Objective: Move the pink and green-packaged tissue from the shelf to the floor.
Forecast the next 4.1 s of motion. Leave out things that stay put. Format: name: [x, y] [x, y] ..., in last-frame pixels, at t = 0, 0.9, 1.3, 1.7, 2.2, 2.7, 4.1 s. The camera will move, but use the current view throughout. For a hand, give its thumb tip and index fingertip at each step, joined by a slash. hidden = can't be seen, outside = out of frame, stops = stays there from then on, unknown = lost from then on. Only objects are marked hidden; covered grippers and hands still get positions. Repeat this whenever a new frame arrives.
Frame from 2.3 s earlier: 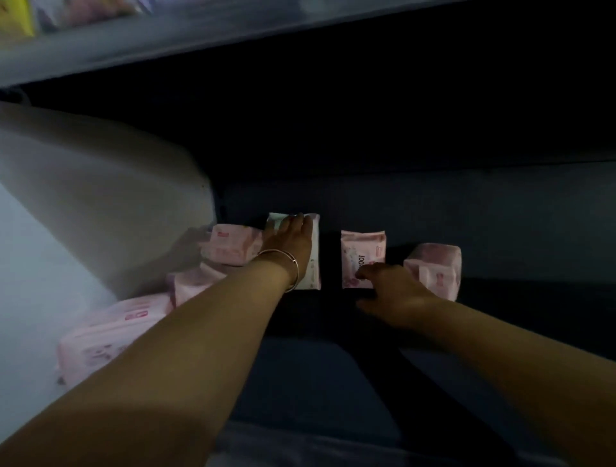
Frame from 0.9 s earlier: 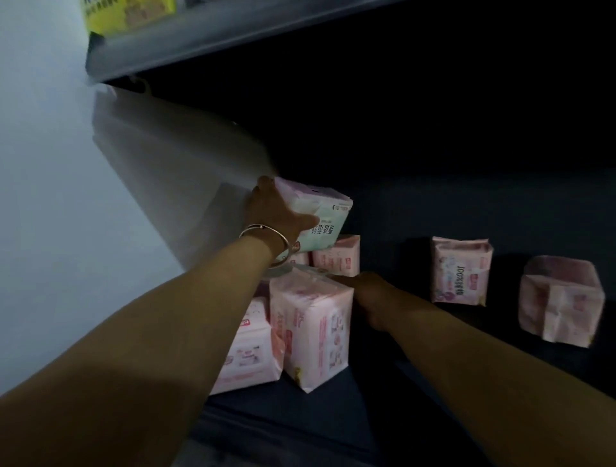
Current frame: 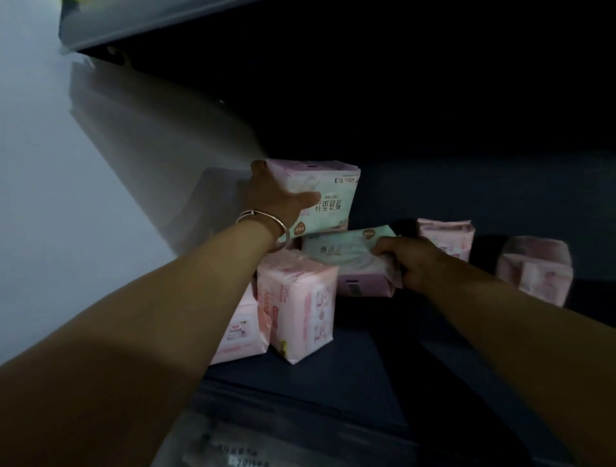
green and pink tissue pack: [313, 197] hidden hidden outside outside outside outside
green and pink tissue pack: [350, 260] outside outside outside outside outside outside
small pink tissue pack: [240, 329] [240, 329] [240, 329] [240, 329] [240, 329] [240, 329] [243, 312]
small pink tissue pack: [298, 306] [298, 306] [298, 306] [298, 306] [298, 306] [298, 306] [313, 299]
right hand: [368, 256]/[367, 250] outside outside outside outside outside [298, 314]/[340, 288]

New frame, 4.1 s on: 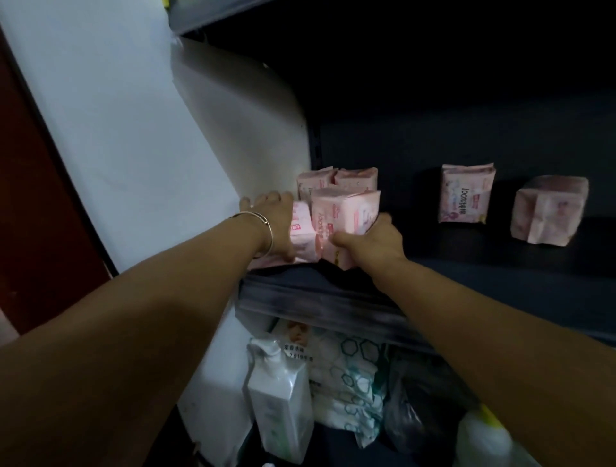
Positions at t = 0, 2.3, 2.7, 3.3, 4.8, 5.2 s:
small pink tissue pack: [292, 234] hidden hidden outside hidden hidden
small pink tissue pack: [345, 223] outside outside outside hidden hidden
right hand: [333, 235]/[367, 219] outside outside outside [508, 225]/[526, 170] [512, 198]/[533, 180]

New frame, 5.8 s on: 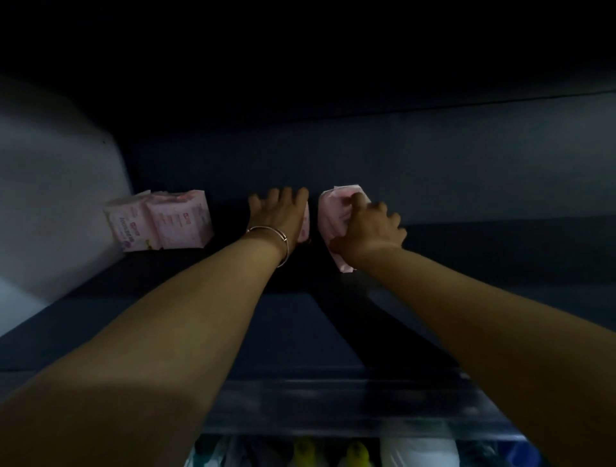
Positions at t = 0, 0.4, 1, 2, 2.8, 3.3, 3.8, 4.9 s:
small pink tissue pack: [294, 220] [267, 224] outside outside outside outside outside hidden
small pink tissue pack: [344, 225] [331, 225] [246, 439] outside outside outside outside hidden
left hand: [303, 237]/[300, 189] [274, 252]/[256, 190] outside/[58, 319] outside outside outside outside [137, 266]/[144, 230]
right hand: [328, 241]/[354, 200] [328, 246]/[362, 193] [259, 461]/[313, 303] outside outside outside outside [171, 279]/[181, 248]

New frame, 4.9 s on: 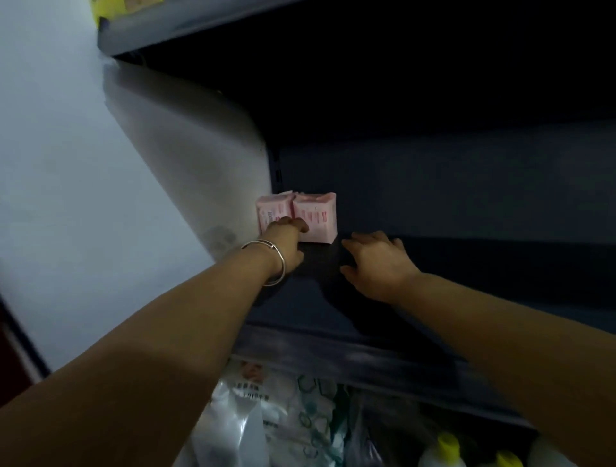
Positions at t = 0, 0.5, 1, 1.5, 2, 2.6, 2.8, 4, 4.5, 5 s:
small pink tissue pack: [275, 211] [278, 216] [281, 220] [280, 224] [342, 235] [405, 251] [413, 258] outside outside outside
small pink tissue pack: [316, 218] [316, 218] [314, 220] [311, 232] [384, 233] [463, 258] [491, 273] outside outside outside
left hand: [302, 252]/[304, 223] [292, 228]/[290, 190] [283, 230]/[283, 185] [278, 233]/[282, 204] [331, 245]/[341, 212] [398, 266]/[404, 222] [395, 294]/[408, 226] outside outside outside
right hand: [340, 265]/[342, 240] [310, 236]/[314, 196] [302, 237]/[309, 200] [314, 236]/[318, 212] [353, 253]/[374, 217] [457, 244]/[494, 227] [502, 259]/[535, 239] outside outside outside

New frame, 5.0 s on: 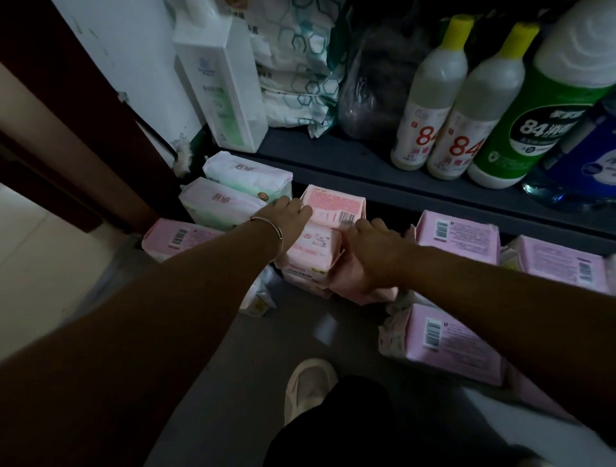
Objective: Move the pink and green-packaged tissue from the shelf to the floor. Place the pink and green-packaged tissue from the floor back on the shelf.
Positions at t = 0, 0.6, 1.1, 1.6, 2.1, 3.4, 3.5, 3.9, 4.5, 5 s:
green and pink tissue pack: [221, 204] [221, 204] [221, 204] [221, 204] [236, 214] [169, 56] outside outside outside outside
green and pink tissue pack: [248, 177] [248, 177] [248, 177] [248, 177] [240, 172] outside outside outside outside outside
left hand: [285, 261]/[306, 210] [296, 260]/[315, 210] [281, 225]/[286, 190] [208, 196]/[231, 171] [200, 212]/[219, 177] [123, 60]/outside outside outside outside outside
right hand: [348, 289]/[341, 230] [358, 297]/[345, 251] [327, 219]/[331, 196] [311, 188]/[320, 166] [260, 193]/[270, 165] outside outside unknown

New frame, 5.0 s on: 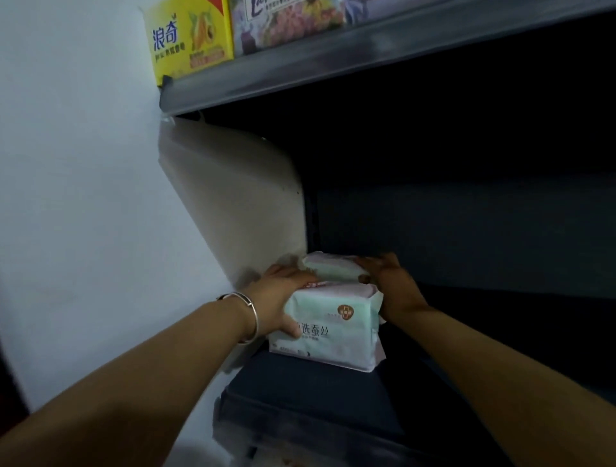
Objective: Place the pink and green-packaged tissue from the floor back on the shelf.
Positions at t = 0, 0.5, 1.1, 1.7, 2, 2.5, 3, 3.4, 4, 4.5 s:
green and pink tissue pack: [327, 324] [334, 310] [335, 311] [332, 284] [329, 278] [332, 283] [348, 390] hidden hidden hidden
green and pink tissue pack: [337, 268] [339, 257] [339, 257] [346, 246] [346, 246] [346, 246] [346, 246] hidden hidden hidden
left hand: [306, 331]/[323, 272] [317, 314]/[330, 266] [317, 316]/[329, 269] [302, 306]/[313, 259] [307, 313]/[324, 280] [302, 322]/[320, 299] outside outside outside outside
right hand: [363, 283]/[353, 260] [358, 262]/[356, 246] [358, 245]/[359, 233] [352, 270]/[358, 257] [357, 264]/[363, 251] [360, 296]/[363, 259] outside outside outside outside

